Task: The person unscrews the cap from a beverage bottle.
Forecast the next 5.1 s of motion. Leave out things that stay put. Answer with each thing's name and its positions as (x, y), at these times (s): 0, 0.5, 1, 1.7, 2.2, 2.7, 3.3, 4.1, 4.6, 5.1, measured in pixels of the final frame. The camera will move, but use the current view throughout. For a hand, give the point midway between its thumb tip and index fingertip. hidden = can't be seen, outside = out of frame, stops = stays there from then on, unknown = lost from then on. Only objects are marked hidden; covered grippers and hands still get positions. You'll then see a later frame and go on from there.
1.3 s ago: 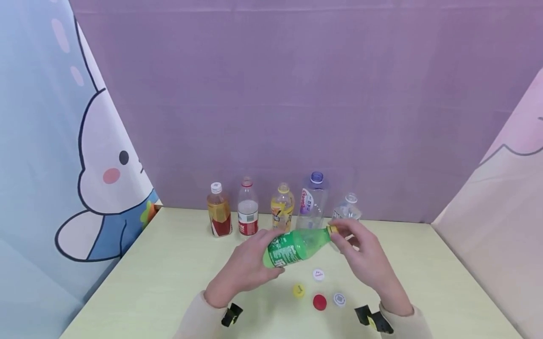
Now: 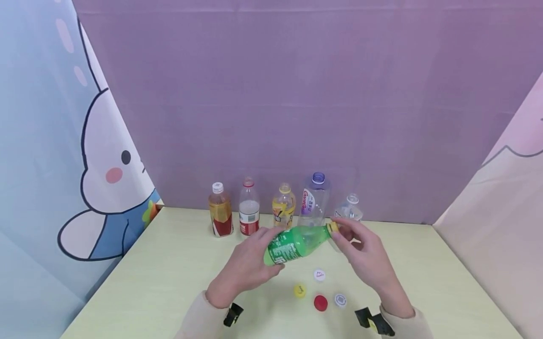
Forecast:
green soda bottle: (296, 243) (296, 244) (294, 245) (294, 246) (293, 245) (293, 246) (292, 244) (278, 228) (274, 224) (273, 224)
golden-yellow bottle cap: (333, 228) (335, 229) (332, 230) (334, 232) (333, 229) (333, 231) (334, 228) (319, 242) (309, 267) (307, 276)
left hand: (284, 248) (285, 249) (284, 249) (284, 250) (282, 249) (283, 249) (281, 247) (271, 236) (268, 234) (266, 232)
right hand: (332, 227) (333, 228) (333, 227) (332, 229) (331, 228) (331, 229) (332, 227) (315, 244) (305, 270) (303, 279)

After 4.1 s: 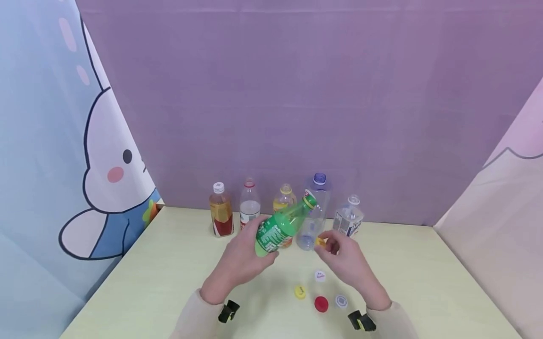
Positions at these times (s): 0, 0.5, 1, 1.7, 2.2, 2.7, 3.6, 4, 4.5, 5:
green soda bottle: (279, 228) (275, 224) (274, 224) (275, 224) (276, 225) (284, 237) (306, 248) (328, 241) (366, 235) (392, 224)
golden-yellow bottle cap: (321, 242) (309, 268) (308, 277) stops
right hand: (316, 245) (305, 271) (303, 280) (303, 282) (303, 275) (300, 243) (310, 232) (333, 227) (370, 222) (402, 212)

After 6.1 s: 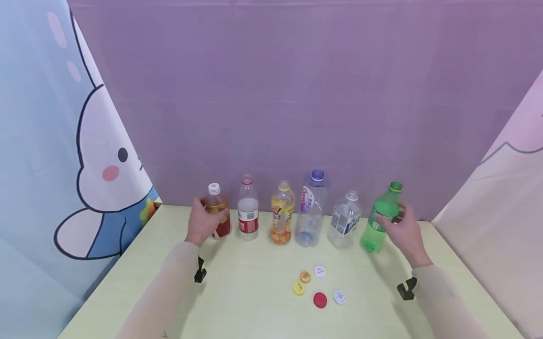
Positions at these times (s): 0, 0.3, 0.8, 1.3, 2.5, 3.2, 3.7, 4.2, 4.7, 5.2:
tea bottle with amber and red label: (217, 213) (214, 214) (212, 214) (224, 218) (283, 256) (282, 256) (281, 257) (280, 255) stops
white bottle cap: (214, 188) (212, 187) (214, 185) (225, 185) (309, 240) (316, 248) (316, 247) (313, 244) stops
left hand: (213, 204) (211, 205) (211, 204) (222, 207) (289, 253) (290, 259) (289, 257) (288, 256) stops
right hand: (388, 207) (387, 212) (401, 216) (377, 214) (318, 240) (311, 248) (308, 247) (306, 239) stops

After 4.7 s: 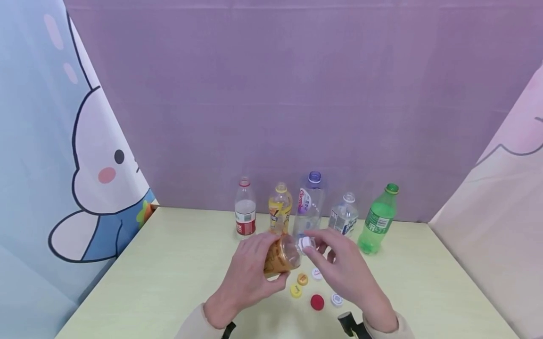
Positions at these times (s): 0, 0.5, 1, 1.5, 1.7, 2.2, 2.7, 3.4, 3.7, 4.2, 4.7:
tea bottle with amber and red label: (274, 256) (273, 256) (273, 256) (273, 256) (273, 256) (272, 254) (273, 255) (272, 253) (266, 249) (246, 232) (232, 223)
white bottle cap: (307, 245) (306, 245) (307, 245) (307, 246) (307, 245) (305, 245) (306, 246) (310, 242) (311, 243) (300, 263) (300, 284)
left hand: (283, 257) (282, 257) (281, 257) (282, 257) (282, 257) (280, 256) (282, 257) (279, 253) (271, 246) (248, 230) (233, 222)
right hand: (303, 243) (303, 239) (302, 245) (301, 244) (303, 243) (301, 245) (303, 242) (306, 243) (307, 244) (294, 265) (294, 288)

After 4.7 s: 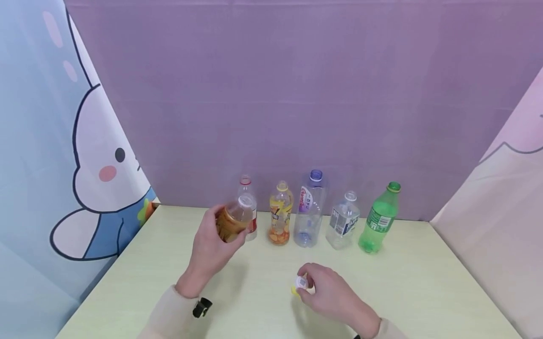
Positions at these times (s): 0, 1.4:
tea bottle with amber and red label: (232, 221) (217, 211)
white bottle cap: (301, 282) (302, 308)
left hand: (233, 220) (215, 201)
right hand: (295, 287) (302, 311)

